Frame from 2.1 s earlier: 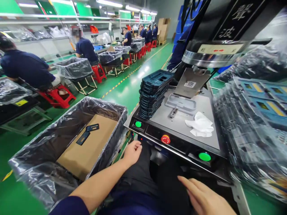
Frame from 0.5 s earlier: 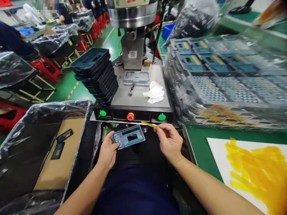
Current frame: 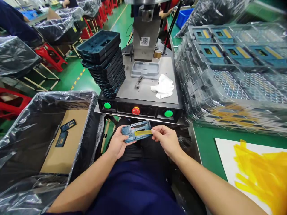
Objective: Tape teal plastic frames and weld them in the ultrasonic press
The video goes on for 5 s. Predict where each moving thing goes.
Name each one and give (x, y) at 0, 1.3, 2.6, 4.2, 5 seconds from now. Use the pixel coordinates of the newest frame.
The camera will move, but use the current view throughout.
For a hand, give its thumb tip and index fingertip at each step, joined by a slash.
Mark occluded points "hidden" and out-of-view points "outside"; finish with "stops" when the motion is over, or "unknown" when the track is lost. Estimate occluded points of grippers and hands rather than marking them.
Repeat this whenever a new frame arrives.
teal plastic frame: (136, 131) (140, 140) (136, 129) hidden (144, 62)
yellow tape strip: (143, 133) (143, 133) (131, 131) hidden (140, 64)
left hand: (129, 137)/(127, 127) (137, 134)/(133, 131) (138, 131)/(136, 126) (130, 131)/(132, 131) (118, 122)/(115, 116)
right hand: (151, 129)/(152, 130) (153, 129)/(153, 127) (143, 142)/(143, 124) unknown

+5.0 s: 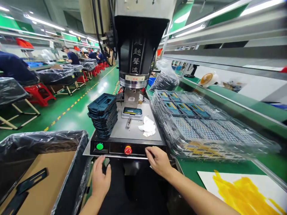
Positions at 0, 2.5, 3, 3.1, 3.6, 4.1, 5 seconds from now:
teal plastic frame: (132, 111) (132, 111) (133, 109) (132, 108) (133, 117) (132, 171) (132, 174)
yellow tape strip: (130, 113) hidden hidden hidden hidden (133, 165) (130, 170)
right hand: (147, 150)/(145, 152) (146, 133)/(145, 131) (140, 112)/(139, 107) (140, 112)/(138, 111) (140, 120)/(140, 118) (142, 160)/(141, 161) (138, 177)/(137, 163)

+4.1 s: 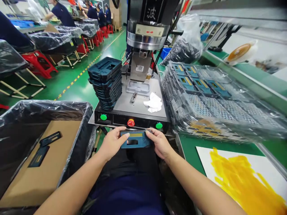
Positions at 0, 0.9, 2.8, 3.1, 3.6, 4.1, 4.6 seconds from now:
teal plastic frame: (135, 139) (134, 142) (241, 90) (234, 90) stops
yellow tape strip: (136, 135) (132, 139) (243, 89) (237, 89) stops
right hand: (146, 131)/(144, 132) (140, 145)/(140, 134) (247, 96)/(256, 93) (259, 96)/(254, 93) (232, 158)/(225, 157) (225, 157)/(217, 156) (163, 153)/(151, 149)

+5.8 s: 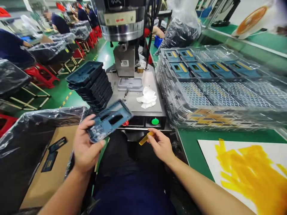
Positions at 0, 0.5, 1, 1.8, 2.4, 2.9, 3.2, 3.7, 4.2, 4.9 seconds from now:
teal plastic frame: (109, 121) (125, 148) (133, 147) (132, 153) (133, 152) (136, 152) (127, 142) (130, 96) (131, 82) (129, 82)
yellow tape strip: (146, 139) (141, 133) (136, 142) (134, 147) (134, 146) (130, 148) (123, 143) (129, 99) (129, 84) (127, 84)
left hand: (105, 139)/(94, 122) (116, 162)/(116, 144) (123, 161)/(126, 141) (130, 147)/(127, 145) (129, 147)/(127, 144) (135, 155)/(136, 150) (129, 146)/(129, 140) (124, 148)/(123, 147) (121, 146)/(122, 145) (121, 145)/(123, 144)
right hand: (149, 135)/(147, 130) (149, 133)/(149, 132) (142, 138)/(144, 138) (141, 143)/(141, 143) (141, 142)/(141, 136) (136, 150)/(140, 132) (130, 159)/(131, 138) (135, 104)/(133, 89) (135, 88)/(133, 82) (129, 84)/(130, 79)

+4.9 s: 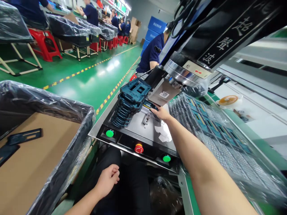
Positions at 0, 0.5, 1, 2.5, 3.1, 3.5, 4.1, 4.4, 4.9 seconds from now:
teal plastic frame: (151, 106) (153, 107) (153, 107) (153, 107) (152, 107) (150, 105) (158, 131) (149, 187) (140, 185)
yellow tape strip: (148, 107) (150, 108) (150, 108) hidden (150, 108) (148, 106) (149, 144) (150, 180) (140, 180)
left hand: (119, 171)/(120, 169) (117, 173)/(116, 170) (118, 151)/(116, 137) (116, 169)/(119, 163) (116, 166)/(118, 163) (115, 165)/(118, 163) (116, 169)/(118, 165) (125, 162)/(124, 157) (140, 174)/(134, 175)
right hand: (151, 108)/(152, 104) (154, 132)/(154, 126) (166, 162)/(161, 161) (164, 143)/(161, 141) (156, 113)/(159, 109) (151, 109)/(150, 111) (167, 140)/(163, 140) (155, 176)/(155, 183) (146, 181)/(143, 180)

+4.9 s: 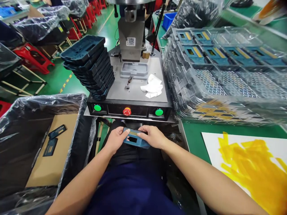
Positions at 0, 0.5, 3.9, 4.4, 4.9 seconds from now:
teal plastic frame: (136, 139) (133, 135) (230, 29) stops
yellow tape strip: (135, 134) (129, 131) (234, 28) stops
left hand: (130, 130)/(129, 132) (136, 134)/(121, 120) (120, 134)/(115, 128) (114, 134)/(110, 130) (67, 76)/(48, 63)
right hand: (139, 134)/(138, 134) (139, 133)/(132, 128) unknown

